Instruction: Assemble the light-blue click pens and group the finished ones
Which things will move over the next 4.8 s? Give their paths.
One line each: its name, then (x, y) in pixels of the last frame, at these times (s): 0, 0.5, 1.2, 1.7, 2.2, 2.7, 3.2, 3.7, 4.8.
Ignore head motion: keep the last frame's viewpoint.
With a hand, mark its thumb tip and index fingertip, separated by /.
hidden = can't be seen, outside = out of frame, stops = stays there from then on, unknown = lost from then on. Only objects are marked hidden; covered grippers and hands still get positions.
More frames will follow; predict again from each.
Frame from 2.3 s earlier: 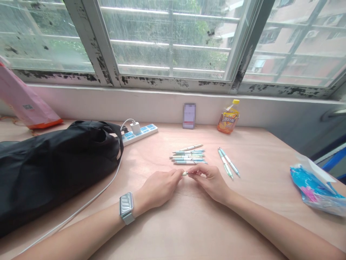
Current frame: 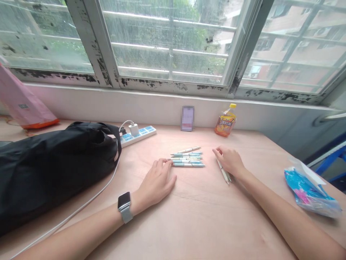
light-blue and white click pen: (189, 165) (186, 168) (191, 170) (185, 173) (187, 178) (185, 183) outside outside outside
left hand: (174, 174)/(174, 164) (172, 171)/(173, 172) (180, 183)/(182, 168) (168, 173)/(176, 172) (181, 174)/(183, 174) (178, 174)/(179, 175) (188, 229)/(185, 225) (186, 240)/(184, 241) (182, 234)/(190, 219)
right hand: (214, 149)/(214, 153) (194, 172)/(195, 169) (183, 178)/(182, 181) (193, 162)/(197, 177) (186, 161)/(192, 178) (186, 168)/(187, 179) (192, 229)/(193, 233) (195, 240)/(198, 252) (206, 233)/(204, 234)

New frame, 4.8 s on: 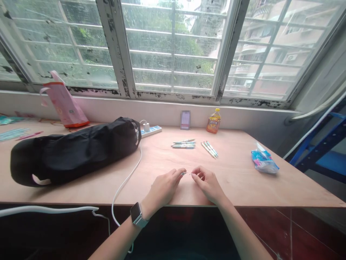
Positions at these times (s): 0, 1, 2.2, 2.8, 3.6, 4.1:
left hand: (180, 177)/(185, 172) (182, 176)/(181, 178) (184, 179)/(183, 181) (181, 176)/(182, 175) (182, 177)/(184, 177) (182, 178)/(183, 180)
right hand: (193, 173)/(192, 176) (188, 176)/(187, 180) (187, 178)/(185, 183) (194, 171)/(192, 173) (190, 175)/(188, 176) (188, 176)/(187, 178)

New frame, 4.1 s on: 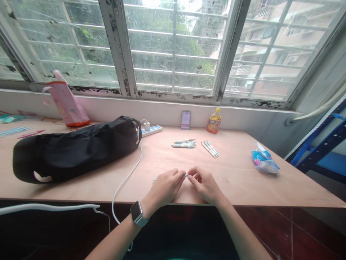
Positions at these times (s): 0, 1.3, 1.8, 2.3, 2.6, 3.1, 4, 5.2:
light-blue and white click pen: (185, 176) (185, 177) (185, 177) (187, 178) (187, 178) (186, 177) (181, 168) (207, 149)
left hand: (182, 177)/(183, 179) (183, 178)/(182, 183) (183, 179)/(182, 183) (185, 179)/(184, 183) (185, 179)/(185, 181) (185, 179)/(187, 180) (174, 161)/(171, 164) (175, 173)/(174, 175)
right hand: (188, 175)/(187, 177) (188, 175)/(190, 181) (188, 175)/(189, 181) (189, 172)/(193, 184) (189, 172)/(193, 183) (189, 173)/(192, 184) (191, 175)/(188, 172) (187, 147)/(185, 148)

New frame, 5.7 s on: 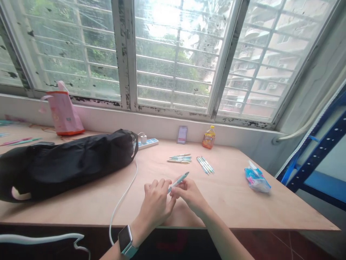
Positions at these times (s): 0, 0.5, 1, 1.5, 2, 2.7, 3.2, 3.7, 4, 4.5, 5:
light-blue and white click pen: (178, 182) (184, 188) (180, 195) (182, 192) (182, 191) (179, 193) (178, 192) (179, 189) (180, 191) stops
left hand: (173, 191)/(173, 187) (174, 193)/(174, 196) (177, 197)/(177, 194) (177, 195)/(181, 190) (175, 195)/(180, 194) (174, 195)/(175, 198) (174, 192)/(172, 199) (177, 192)/(174, 195) (175, 193)/(177, 195) (175, 193)/(177, 194) (176, 194)/(176, 197)
right hand: (171, 188)/(172, 188) (188, 186)/(188, 196) (185, 185)/(190, 200) (187, 184)/(187, 199) (187, 185)/(187, 197) (184, 190)/(183, 196) (184, 190)/(183, 193) (183, 191)/(179, 192) (186, 190)/(182, 192) (186, 189)/(182, 189) (183, 191)/(181, 193)

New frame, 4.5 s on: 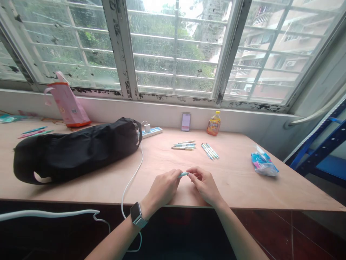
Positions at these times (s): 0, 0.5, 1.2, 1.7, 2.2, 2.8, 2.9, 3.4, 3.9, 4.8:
left hand: (178, 177)/(180, 178) (180, 178)/(180, 181) (181, 176)/(177, 180) (181, 177)/(178, 181) (181, 178)/(178, 183) (182, 179)/(179, 184) (181, 179)/(179, 185) (181, 179)/(179, 184) (182, 179)/(178, 185) (181, 179)/(184, 179)
right hand: (189, 173)/(186, 173) (186, 175)/(184, 177) (194, 171)/(193, 172) (190, 172)/(186, 172) (188, 172)/(189, 180) (188, 172)/(191, 184) (187, 174)/(189, 180) (188, 175)/(188, 178) (189, 175)/(189, 180) (189, 170)/(193, 185)

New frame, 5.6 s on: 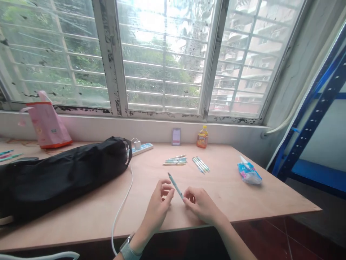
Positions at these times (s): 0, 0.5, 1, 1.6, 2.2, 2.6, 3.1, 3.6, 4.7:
light-blue and white click pen: (176, 187) (196, 166) stops
cream and pale green click pen: (174, 164) (174, 164) (172, 164) (173, 184) (180, 194) (178, 196) stops
left hand: (175, 187)/(171, 184) (180, 202)/(181, 207) (180, 203)/(181, 208) (170, 188)/(164, 181) (171, 198)/(176, 197) (170, 201)/(176, 202) (169, 201)/(179, 194) (171, 199)/(178, 194) (170, 198)/(178, 192)
right hand: (185, 199)/(185, 202) (201, 170)/(201, 170) (178, 164)/(176, 164) (182, 189)/(179, 188) (183, 189)/(188, 206) (180, 192)/(182, 206) (181, 191)/(181, 202) (179, 195)/(179, 192) (182, 192)/(179, 193)

